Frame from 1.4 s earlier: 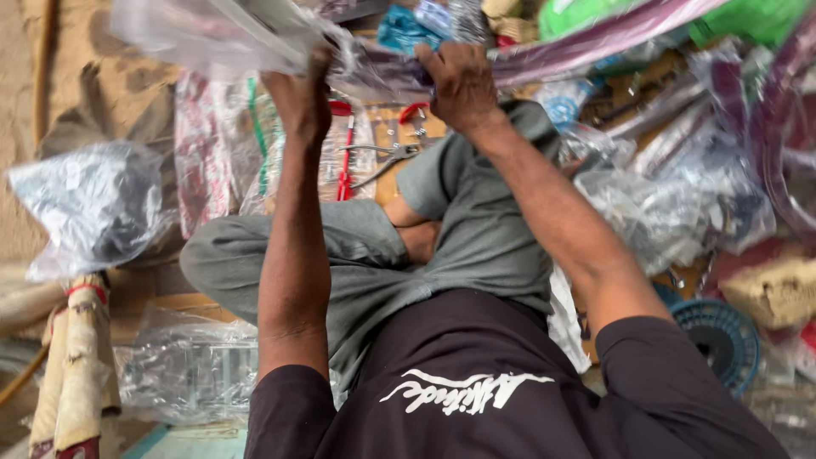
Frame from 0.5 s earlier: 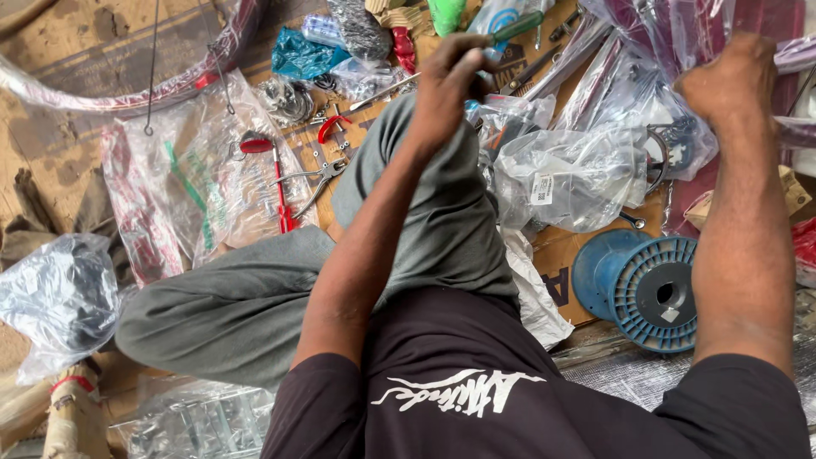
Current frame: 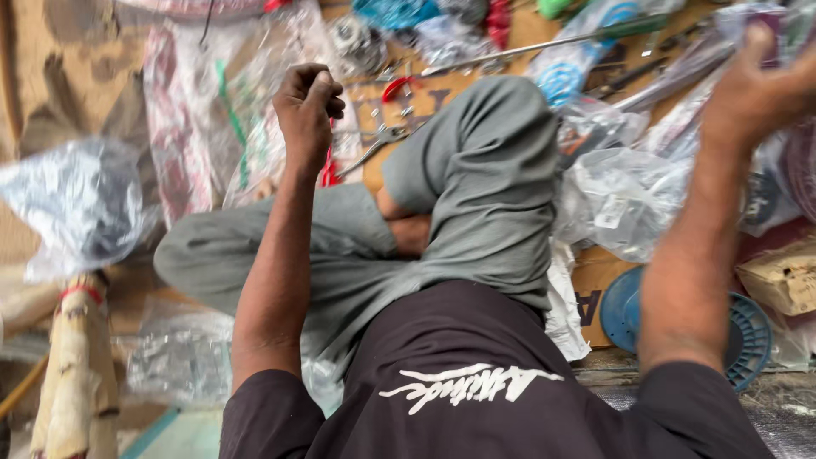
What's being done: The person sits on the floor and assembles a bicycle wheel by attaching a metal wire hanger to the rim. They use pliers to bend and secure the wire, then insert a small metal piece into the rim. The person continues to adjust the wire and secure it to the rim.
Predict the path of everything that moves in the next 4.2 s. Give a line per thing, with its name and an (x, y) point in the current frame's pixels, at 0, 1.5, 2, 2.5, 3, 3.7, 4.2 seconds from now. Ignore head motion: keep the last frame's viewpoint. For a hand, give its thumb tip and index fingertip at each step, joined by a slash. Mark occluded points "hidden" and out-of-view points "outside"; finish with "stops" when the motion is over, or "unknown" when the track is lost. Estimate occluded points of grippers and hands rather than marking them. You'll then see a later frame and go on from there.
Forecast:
small metal bolt: hidden hidden (427, 75) (427, 75) (432, 77) (376, 87) (369, 92)
left hand: (327, 77)/(332, 75) (357, 116)/(356, 108) (378, 126)/(382, 119) (386, 124)/(387, 121) (373, 103)/(374, 102) (362, 81)/(368, 76) (363, 86)/(368, 82)

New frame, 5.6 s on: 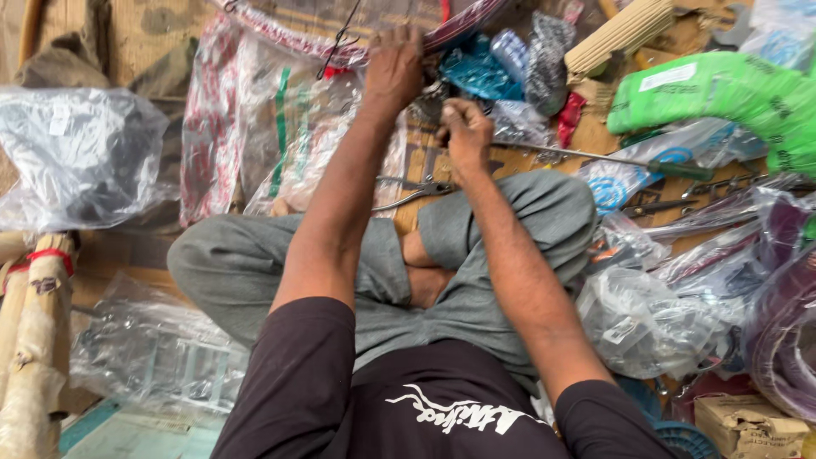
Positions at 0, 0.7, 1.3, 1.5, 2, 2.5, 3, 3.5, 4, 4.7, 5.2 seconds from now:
plastic-wrapped maroon mudguard with red tape: (370, 54) (203, 154) (204, 267) (221, 277) (220, 291) (208, 273) (223, 263) (242, 242) (238, 253) (227, 271) (233, 268)
left hand: (415, 56)/(418, 30) outside outside outside (57, 393)/(0, 376) (427, 161)/(409, 132) (421, 120)/(408, 127) (439, 133)/(416, 143) (429, 130)/(406, 140) (420, 134)/(407, 140) (421, 135)/(407, 139)
right hand: (446, 110)/(445, 107) (455, 116)/(455, 106) (499, 119)/(498, 110) (498, 121)/(462, 131) (458, 128)/(453, 120) (443, 133)/(439, 123) (454, 134)/(450, 118) (450, 131)/(443, 124) (438, 134)/(430, 129) stops

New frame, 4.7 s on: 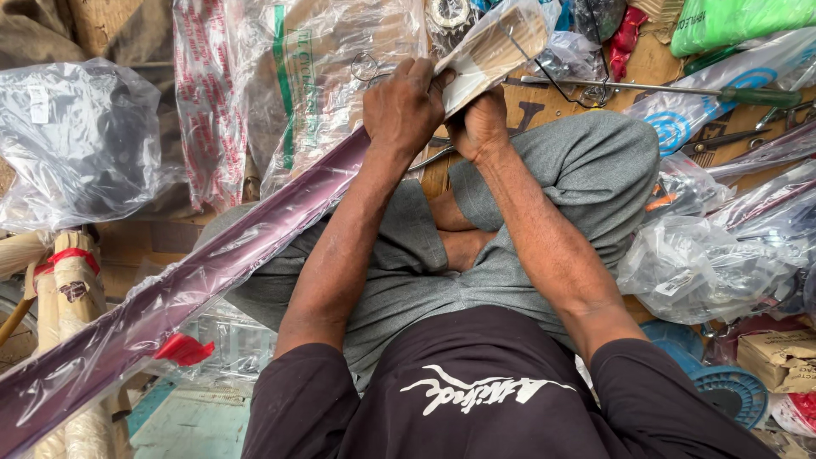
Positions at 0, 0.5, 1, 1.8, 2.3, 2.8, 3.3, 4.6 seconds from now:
right hand: (463, 77)/(455, 73) (467, 73)/(459, 70) (466, 77)/(454, 78) (479, 84)/(466, 78) (482, 78)/(469, 73) (476, 82)/(464, 77) (483, 76)/(470, 69) (469, 80)/(460, 73)

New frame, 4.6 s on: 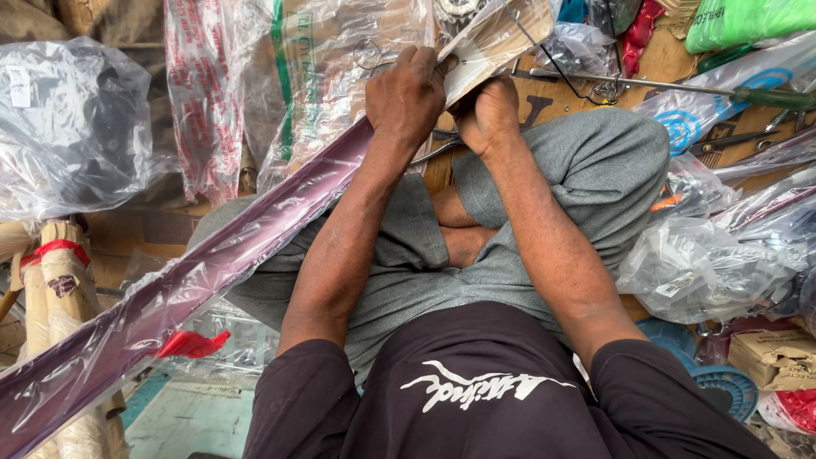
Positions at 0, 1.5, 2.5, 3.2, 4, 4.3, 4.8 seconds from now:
plastic-wrapped maroon mudguard with red tape: (242, 245) (221, 254) (198, 276) (192, 244) (191, 246) (194, 245) (200, 240)
thin red screwdriver: hidden hidden (392, 126) (377, 158) (397, 154) stops
left hand: (447, 58)/(430, 71) (436, 64)/(427, 77) (333, 32)/(317, 37) (346, 48)/(340, 54) (352, 50)/(339, 48) (362, 48)/(340, 48) (361, 49)/(340, 49)
right hand: (473, 66)/(464, 58) (463, 76)/(450, 62) (346, 19)/(360, 32) (394, 138)/(405, 126) (384, 39)/(386, 19) (383, 37)/(385, 17) (382, 22)/(384, 11)

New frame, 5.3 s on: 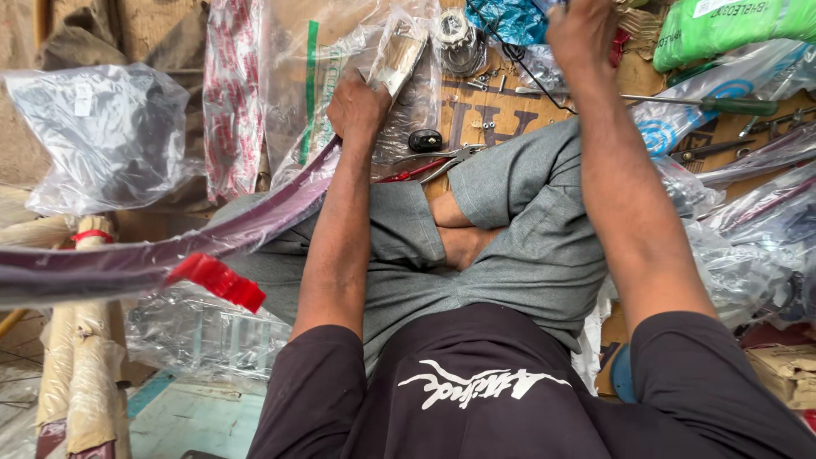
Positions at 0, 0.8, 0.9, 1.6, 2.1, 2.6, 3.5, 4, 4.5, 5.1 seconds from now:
plastic-wrapped maroon mudguard with red tape: (236, 233) (235, 228) (237, 231) (238, 240) (237, 237) (237, 239) (233, 244) (240, 241) (244, 247) (246, 249)
black wire mudguard stay: (523, 61) hidden hidden (250, 126) (266, 118) (251, 125) (245, 121) (242, 119) (264, 96) (272, 69)
metal pliers: (444, 162) (444, 162) (444, 162) (444, 162) (444, 162) (444, 162) (444, 162) (444, 162) (435, 166) (452, 103)
left hand: (376, 82)/(361, 79) (377, 81)/(356, 80) (376, 79)/(357, 76) (371, 79)/(358, 68) (366, 81)/(363, 71) (373, 82)/(365, 67) (365, 61)/(356, 50) (386, 68)/(357, 38) (374, 79)/(341, 42) (373, 72)/(352, 40)

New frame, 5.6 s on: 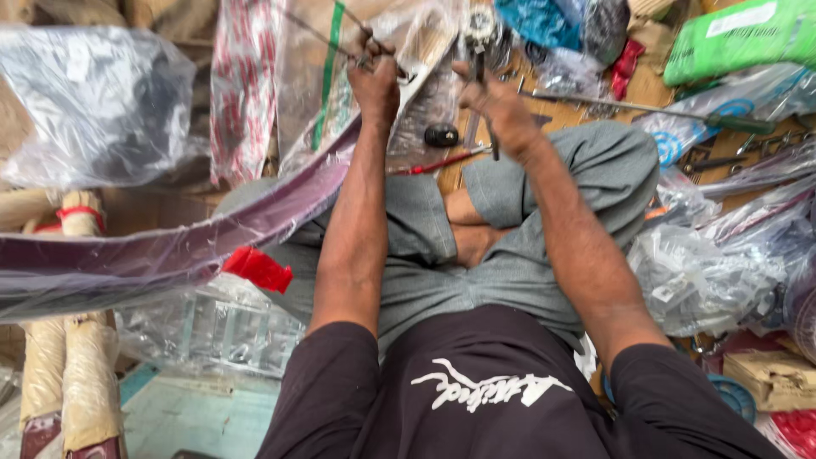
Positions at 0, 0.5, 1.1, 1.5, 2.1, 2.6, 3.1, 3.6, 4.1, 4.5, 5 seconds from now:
black wire mudguard stay: (342, 32) (350, 39) (362, 40) (363, 50) (353, 47) (352, 55) (346, 55) (350, 55) (352, 53) (370, 48) (388, 43)
metal pliers: (482, 83) (496, 92) (528, 40) (521, 67) (497, 85) (427, 88) (416, 87) (420, 91) (422, 93) (488, 69) (472, 36)
left hand: (388, 58)/(376, 31) (390, 58)/(374, 29) (397, 61)/(379, 31) (393, 63)/(377, 33) (390, 60)/(382, 43) (382, 58)/(375, 33) (378, 57)/(365, 31) (383, 60)/(368, 30) (383, 63)/(370, 31) (395, 59)/(379, 20) (412, 50)/(402, 16)
right hand: (466, 94)/(452, 83) (489, 116)/(482, 104) (532, 65)/outside (525, 61)/(514, 60) (480, 107)/(465, 100) (454, 133)/(451, 68) (446, 140)/(447, 77) (449, 133)/(434, 85) (445, 131)/(433, 89) (494, 108)/(505, 53) (473, 19)/(475, 25)

